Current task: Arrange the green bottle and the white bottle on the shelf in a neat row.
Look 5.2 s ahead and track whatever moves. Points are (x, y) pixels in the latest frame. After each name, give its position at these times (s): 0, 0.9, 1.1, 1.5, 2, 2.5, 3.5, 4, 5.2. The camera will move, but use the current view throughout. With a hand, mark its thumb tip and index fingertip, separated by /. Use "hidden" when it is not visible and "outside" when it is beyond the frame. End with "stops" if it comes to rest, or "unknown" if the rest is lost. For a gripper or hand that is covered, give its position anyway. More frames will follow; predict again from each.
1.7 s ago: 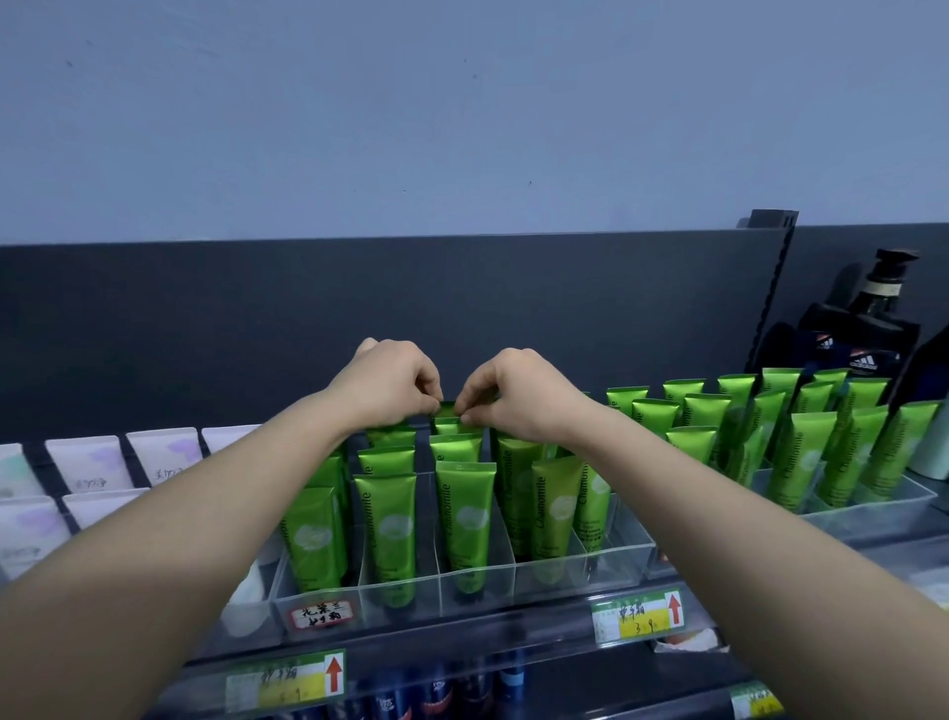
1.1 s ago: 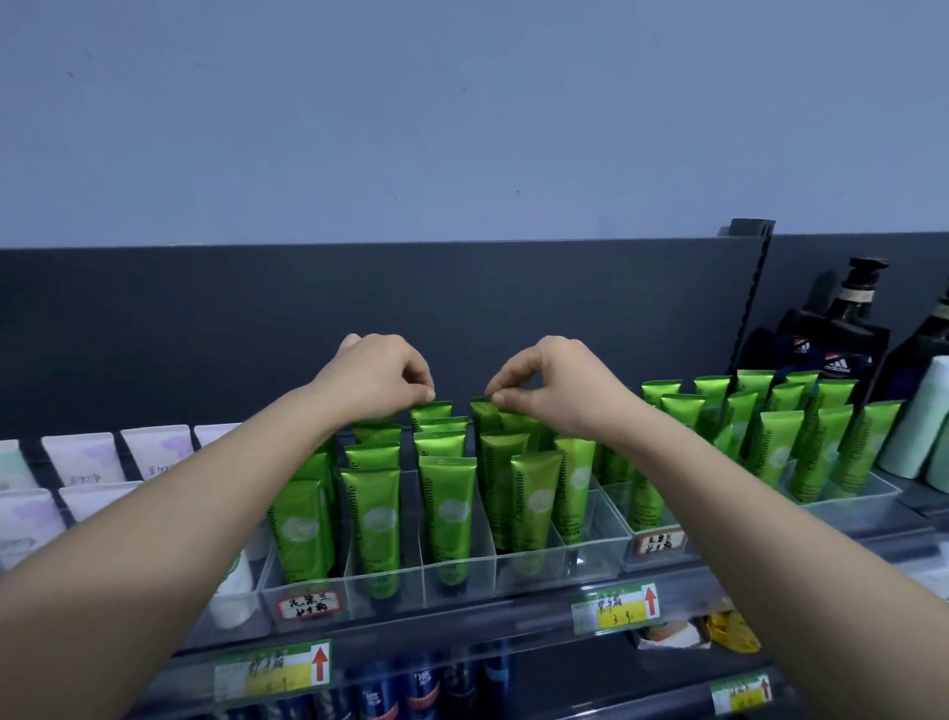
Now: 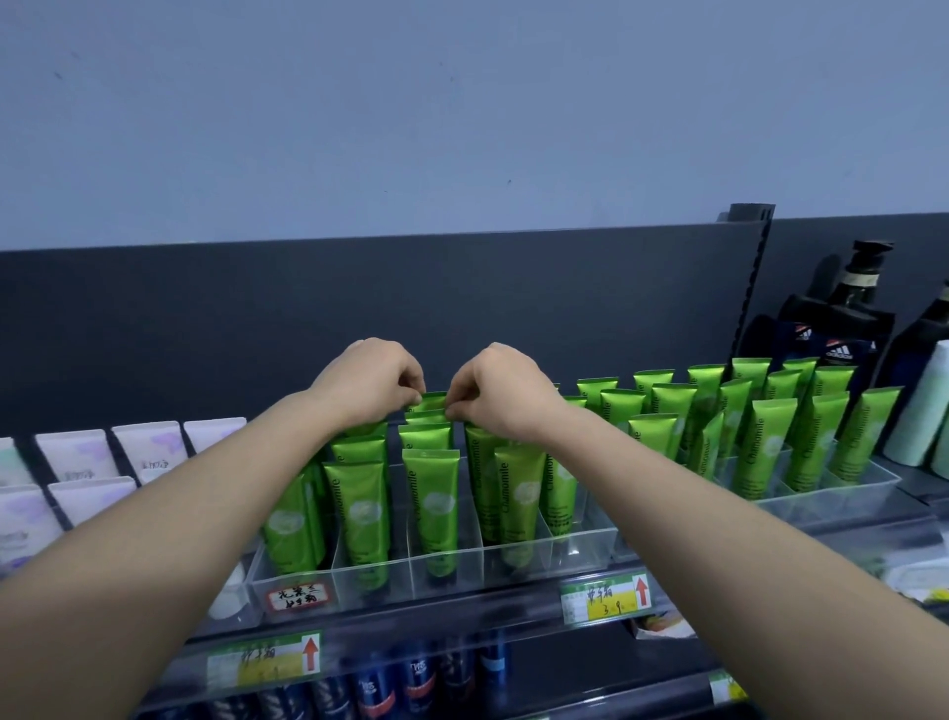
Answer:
green tube: (483, 468) (483, 468) (483, 468) (483, 468) (484, 471) (481, 466) (490, 439) stops
left hand: (418, 393)/(422, 395) (446, 409)/(437, 411) (431, 412)/(431, 413) (426, 412)/(427, 414) (495, 432)/(489, 429) (501, 425)/(500, 428) (474, 394)/(475, 382) (467, 397)/(466, 395) (555, 392)/(563, 383)
right hand: (448, 409)/(443, 409) (482, 410)/(475, 407) (480, 426)/(477, 421) (493, 433)/(495, 430) (521, 448)/(516, 439) (506, 450)/(501, 440) (507, 402)/(497, 399) (492, 401)/(480, 402) (559, 421)/(552, 411)

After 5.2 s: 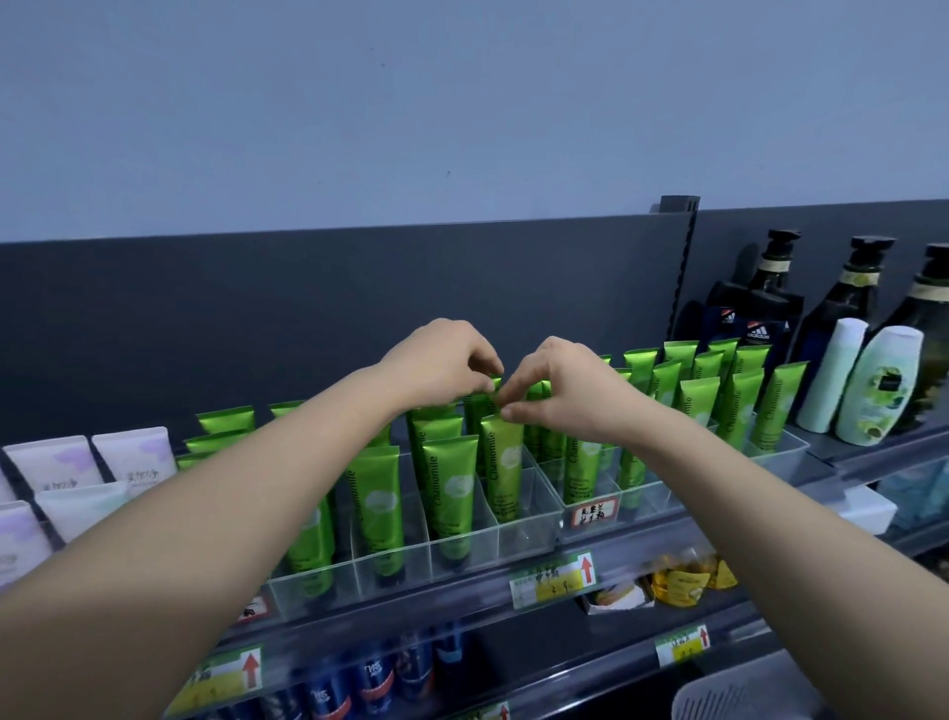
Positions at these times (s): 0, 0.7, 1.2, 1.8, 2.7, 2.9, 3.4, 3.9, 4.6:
green tube: (479, 416) (494, 420) (496, 419) (498, 411) (498, 411) (498, 411) (498, 411) (498, 411) hidden
left hand: (496, 383)/(505, 373) (490, 397)/(493, 391) (494, 401)/(494, 394) (472, 387)/(474, 384) (481, 387)/(479, 384) (478, 386)/(475, 384) (486, 376)/(477, 380) (560, 380)/(561, 366) (554, 384)/(554, 382)
right hand: (500, 411)/(493, 401) (523, 414)/(515, 408) (520, 423)/(514, 407) (510, 386)/(500, 384) (514, 379)/(513, 382) (514, 412)/(519, 408) (519, 418)/(518, 406) (598, 404)/(583, 396) (589, 408)/(579, 401)

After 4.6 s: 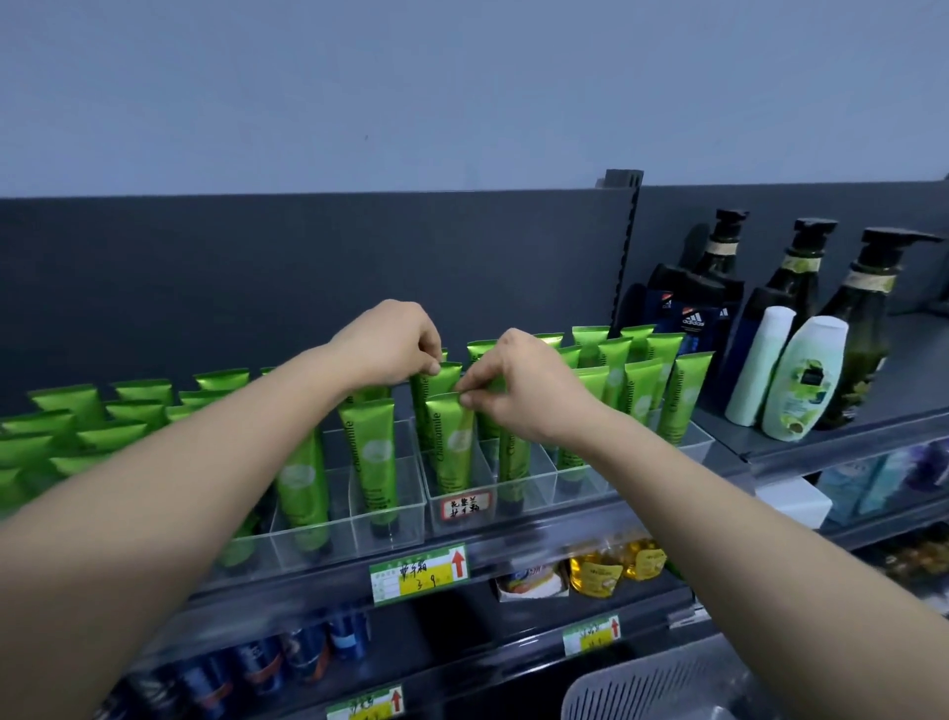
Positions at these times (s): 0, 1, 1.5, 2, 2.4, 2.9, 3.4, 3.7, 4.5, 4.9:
left hand: (438, 368)/(439, 366) (429, 367)/(432, 366) (429, 368)/(430, 367) (432, 362)/(427, 366) (427, 336)/(419, 347) (419, 346)/(422, 348) (419, 347)/(422, 352) (421, 346)/(422, 353) (423, 348)/(422, 353) (429, 333)/(429, 340)
right hand: (460, 395)/(452, 387) (453, 395)/(449, 388) (457, 395)/(454, 392) (454, 399)/(457, 392) (451, 400)/(455, 391) (451, 359)/(447, 352) (450, 363)/(443, 361) (450, 363)/(443, 361) (441, 399)/(443, 388) (439, 397)/(441, 389)

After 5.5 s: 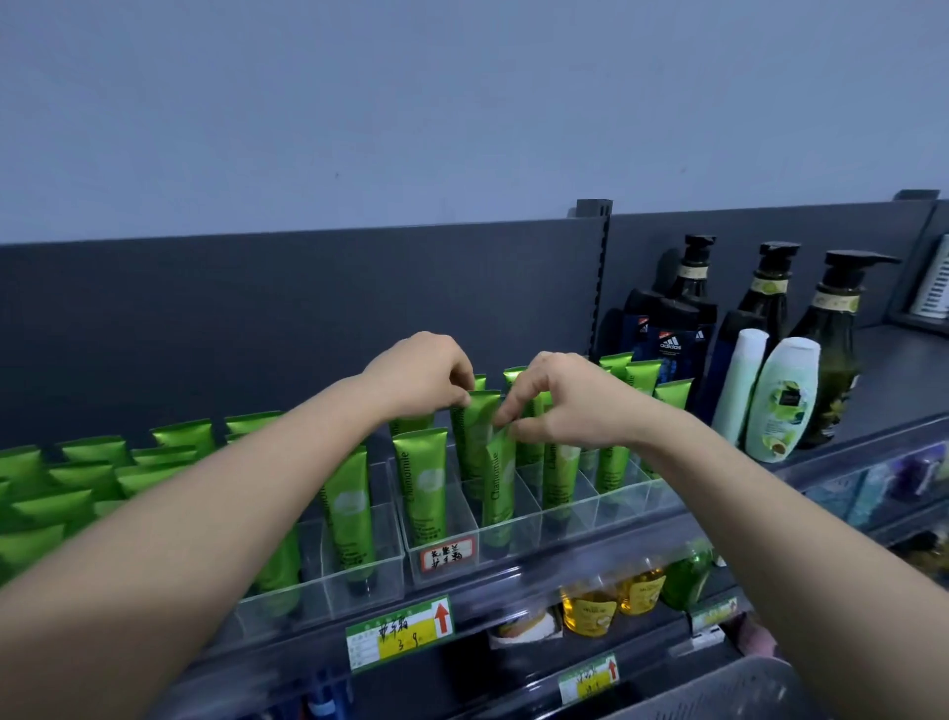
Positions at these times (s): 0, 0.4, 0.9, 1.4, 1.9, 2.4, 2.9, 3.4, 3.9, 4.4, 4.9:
green tube: (560, 468) (560, 468) (560, 468) (560, 468) (560, 468) (560, 468) (560, 468) (566, 449) stops
left hand: (469, 399)/(472, 390) (463, 401)/(458, 401) (472, 402)/(466, 399) (465, 398)/(460, 399) (478, 367)/(471, 374) (460, 388)/(457, 385) (506, 366)/(504, 365) (536, 391)/(538, 382) (538, 390)/(534, 386) (516, 375)/(516, 372) (514, 376)/(509, 373)
right hand: (510, 431)/(493, 427) (501, 429)/(501, 420) (496, 432)/(496, 422) (495, 435)/(495, 421) (538, 378)/(531, 370) (491, 394)/(484, 388) (549, 372)/(545, 368) (571, 416)/(566, 404) (565, 415)/(560, 402) (547, 385)/(541, 378) (546, 381)/(544, 375)

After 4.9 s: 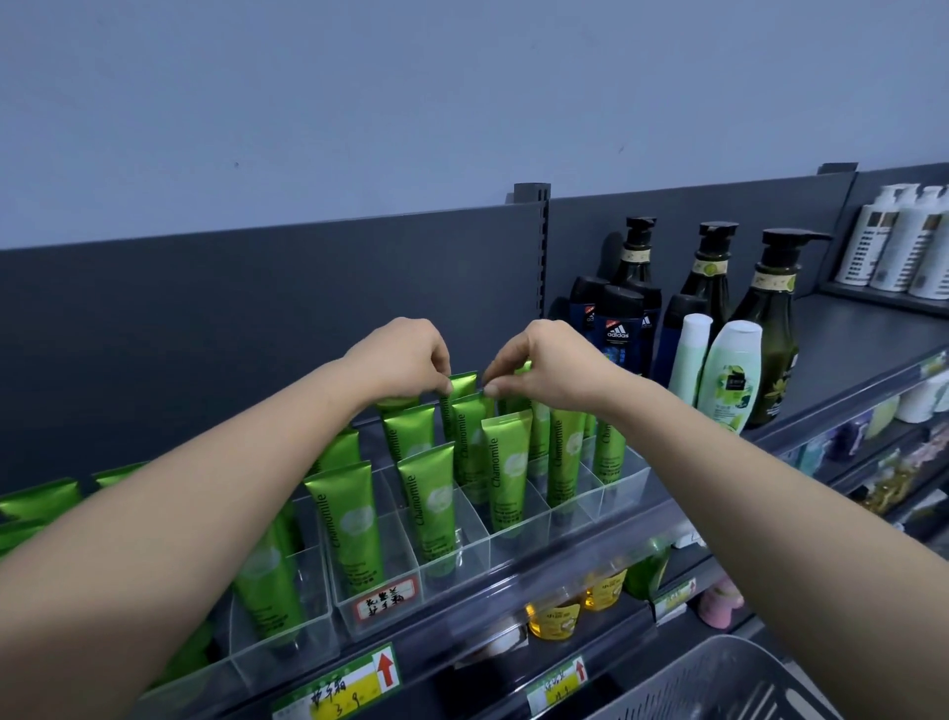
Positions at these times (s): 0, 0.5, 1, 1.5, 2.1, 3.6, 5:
left hand: (452, 385)/(447, 382) (533, 375)/(533, 359) (529, 381)/(531, 375) (532, 379)/(532, 375) (530, 377)/(533, 374) (500, 368)/(499, 367) (570, 367)/(571, 369)
right hand: (485, 391)/(484, 383) (558, 393)/(550, 386) (568, 401)/(557, 392) (564, 402)/(556, 394) (567, 399)/(558, 393) (560, 358)/(550, 354) (610, 387)/(603, 379)

